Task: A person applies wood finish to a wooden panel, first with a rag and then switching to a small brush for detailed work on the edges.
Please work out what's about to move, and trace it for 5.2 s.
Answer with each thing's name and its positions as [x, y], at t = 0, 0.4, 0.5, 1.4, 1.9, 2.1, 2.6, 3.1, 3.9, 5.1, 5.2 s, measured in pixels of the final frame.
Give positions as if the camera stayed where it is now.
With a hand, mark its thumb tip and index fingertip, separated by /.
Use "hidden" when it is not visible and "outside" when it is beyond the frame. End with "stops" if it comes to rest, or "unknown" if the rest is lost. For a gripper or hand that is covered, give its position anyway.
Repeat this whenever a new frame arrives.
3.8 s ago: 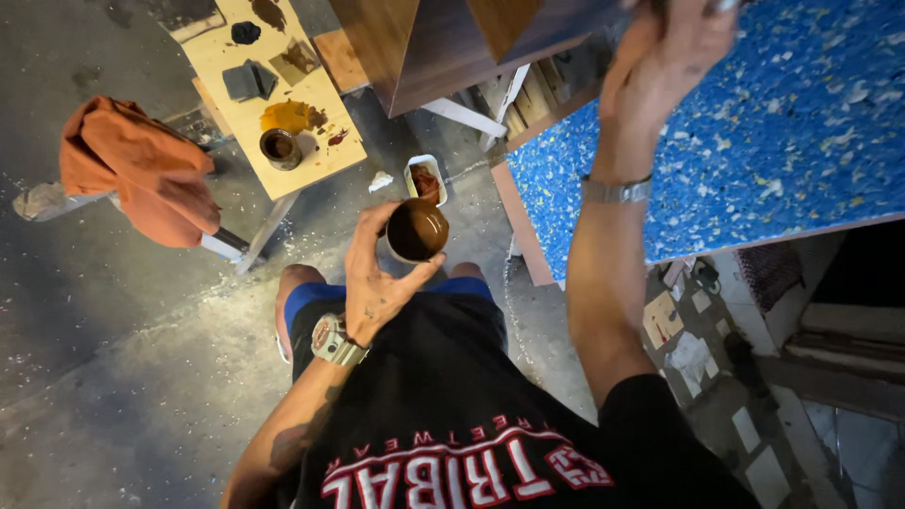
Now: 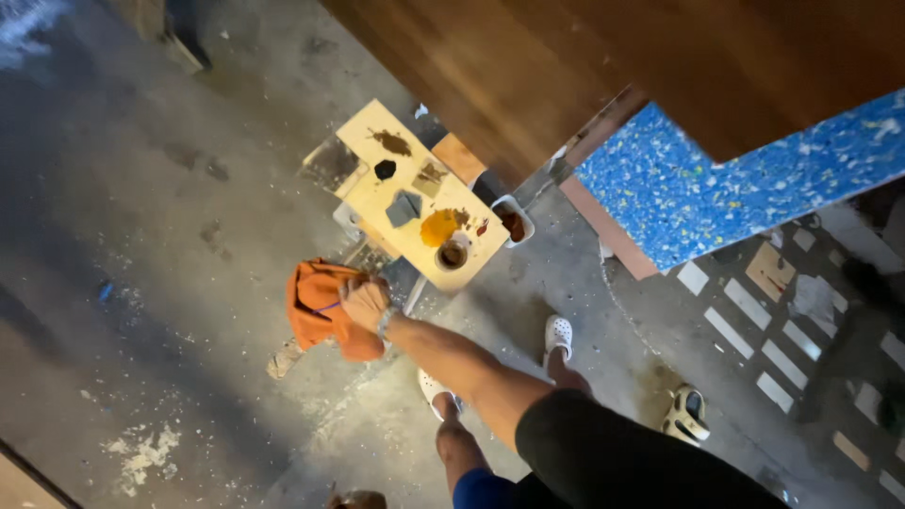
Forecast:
small can of brown wood stain: hidden hidden hidden [647, 345] outside outside outside outside outside outside outside
thin blue paintbrush: [334, 304] [328, 312] [325, 308] [801, 313] outside outside outside outside outside outside outside
right hand: [346, 292]/[340, 283] [339, 291]/[334, 280] [336, 287]/[331, 276] [775, 320]/[774, 316] outside outside outside outside outside outside outside

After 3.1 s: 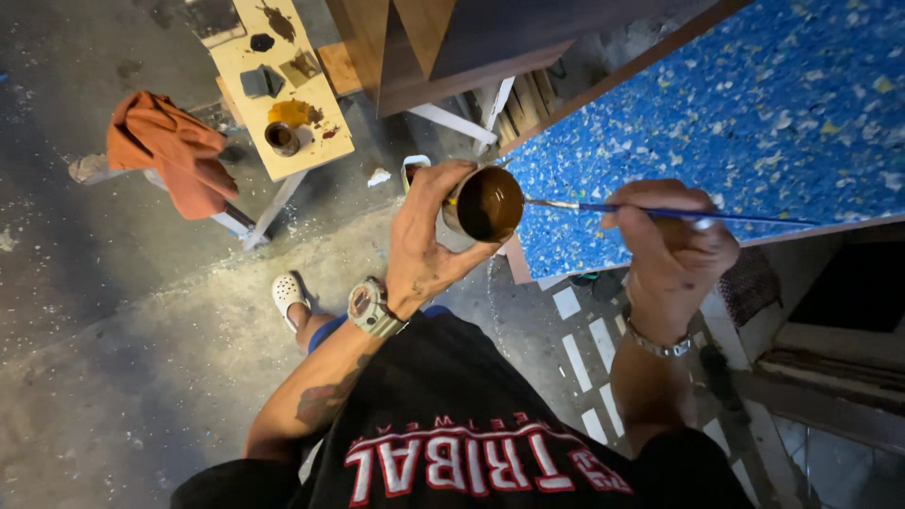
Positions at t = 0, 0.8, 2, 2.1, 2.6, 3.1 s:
small can of brown wood stain: [485, 204] [405, 184] [388, 179] [388, 180] [389, 180] [374, 175]
thin blue paintbrush: [665, 213] outside [560, 8] [561, 12] [561, 10] outside
left hand: [509, 231]/[471, 168] [436, 212]/[384, 152] [423, 206]/[367, 150] [423, 207]/[367, 151] [422, 208]/[367, 150] [409, 199]/[352, 145]
right hand: [615, 206]/[630, 204] outside outside outside outside outside

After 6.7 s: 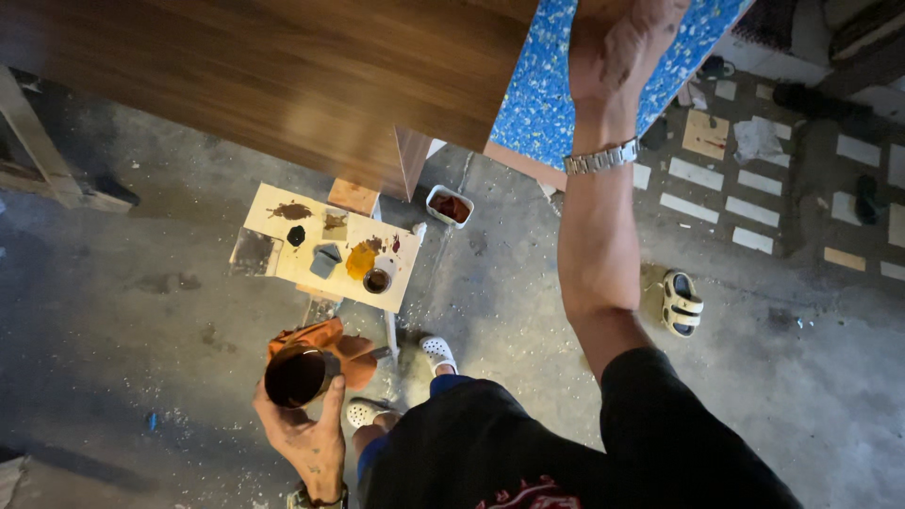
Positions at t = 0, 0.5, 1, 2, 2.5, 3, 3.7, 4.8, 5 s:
small can of brown wood stain: [300, 376] [307, 372] [314, 369] [356, 366] [234, 471] outside outside [165, 379] [113, 372]
thin blue paintbrush: hidden hidden outside [441, 358] [229, 496] outside outside [184, 497] [73, 500]
left hand: [338, 381]/[278, 368] [346, 378]/[282, 362] [356, 378]/[291, 356] [383, 369]/[324, 349] [265, 470]/[204, 457] outside outside/[66, 504] [165, 398]/[158, 340] [144, 394]/[110, 326]

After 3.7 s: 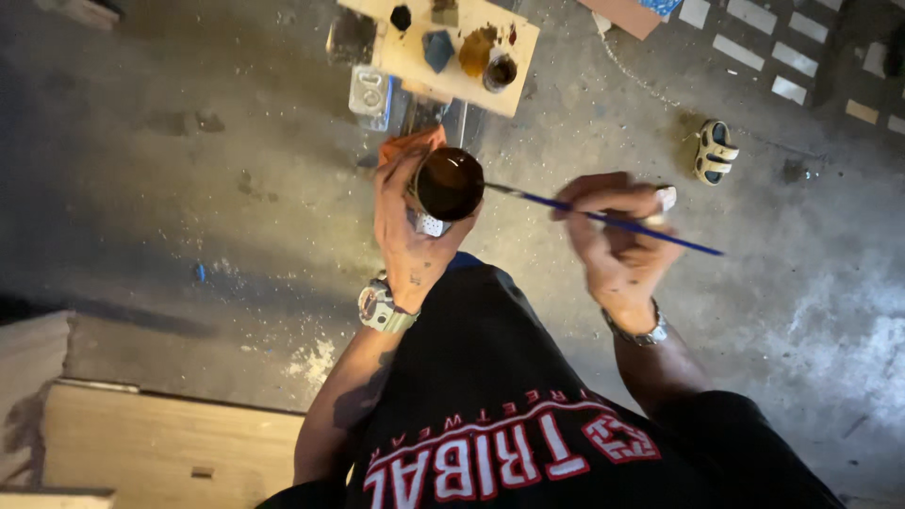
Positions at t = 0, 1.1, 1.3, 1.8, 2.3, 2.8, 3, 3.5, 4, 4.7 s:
small can of brown wood stain: [447, 185] [480, 39] [381, 54] [200, 23] outside outside outside outside outside outside
thin blue paintbrush: [601, 218] [629, 91] [500, 101] [256, 97] [284, 58] [423, 24] [454, 15] [410, 41] [395, 30] [469, 76]
left hand: [475, 196]/[420, 155] [493, 54]/outside [418, 84]/outside [238, 66]/outside [258, 43]/outside [362, 8]/outside outside outside outside outside
right hand: [563, 205]/[575, 202] [593, 70]/[601, 76] [471, 75]/[483, 85] [238, 60]/[249, 93] [263, 20]/[278, 49] [398, 1]/[405, 16] outside/[431, 11] [412, 25]/[409, 27] [400, 27]/[397, 25] [471, 65]/[471, 71]

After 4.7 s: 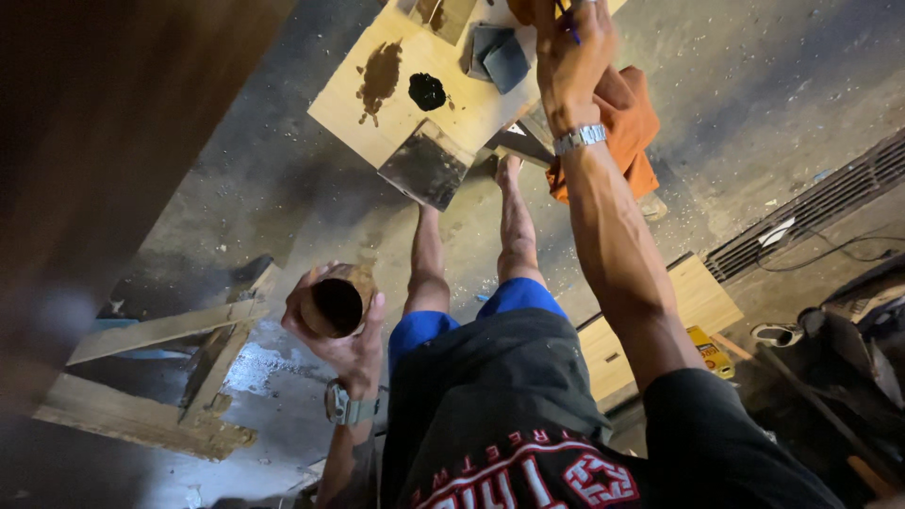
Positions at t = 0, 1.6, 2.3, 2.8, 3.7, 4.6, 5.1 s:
thin blue paintbrush: [564, 14] [582, 19] [585, 21] [452, 114] [543, 62] [553, 33] [547, 13]
left hand: [380, 294]/[304, 287] [385, 296]/[311, 289] [386, 292]/[314, 283] [392, 292]/[317, 281] stops
right hand: outside/[560, 5] [564, 4]/[566, 5] outside/[573, 17] [431, 104]/[432, 107] [520, 29]/[524, 37] outside/[545, 11] outside/[550, 19]

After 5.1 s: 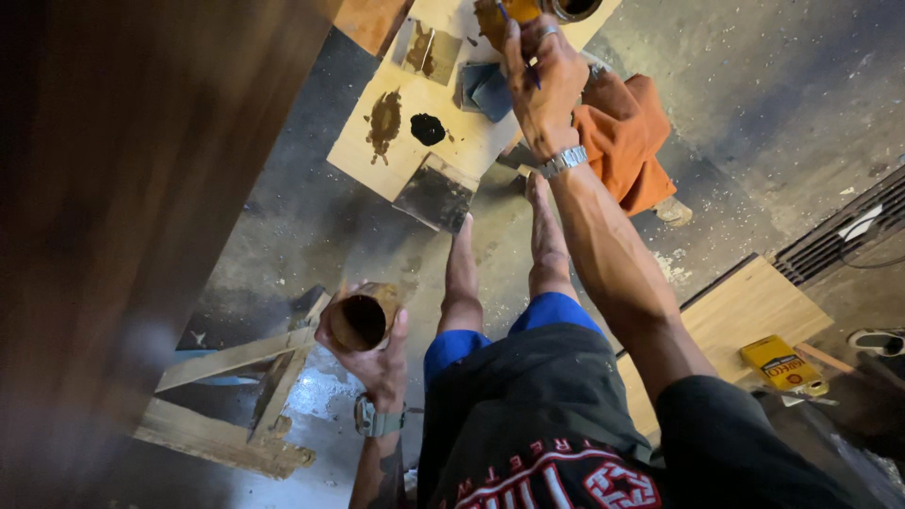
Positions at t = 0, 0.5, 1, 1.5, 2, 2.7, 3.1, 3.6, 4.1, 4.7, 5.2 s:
small can of brown wood stain: [362, 318] [364, 315] [371, 316] [382, 320] [395, 313] [318, 255] [297, 250] [298, 254] stops
thin blue paintbrush: [520, 48] [529, 36] [534, 31] [516, 40] [548, 24] outside hidden hidden hidden hidden hidden
left hand: [402, 311]/[335, 304] [406, 308]/[338, 300] [413, 311]/[345, 304] [421, 311]/[355, 306] [438, 304]/[366, 299] [370, 260]/[282, 226] [348, 263]/[266, 211] [347, 267]/[272, 212] [353, 264]/[274, 212] stops
right hand: [515, 22]/[524, 52] [520, 18]/[525, 43] [525, 17]/[528, 41] [524, 25]/[514, 29] [542, 14]/[545, 19] unknown

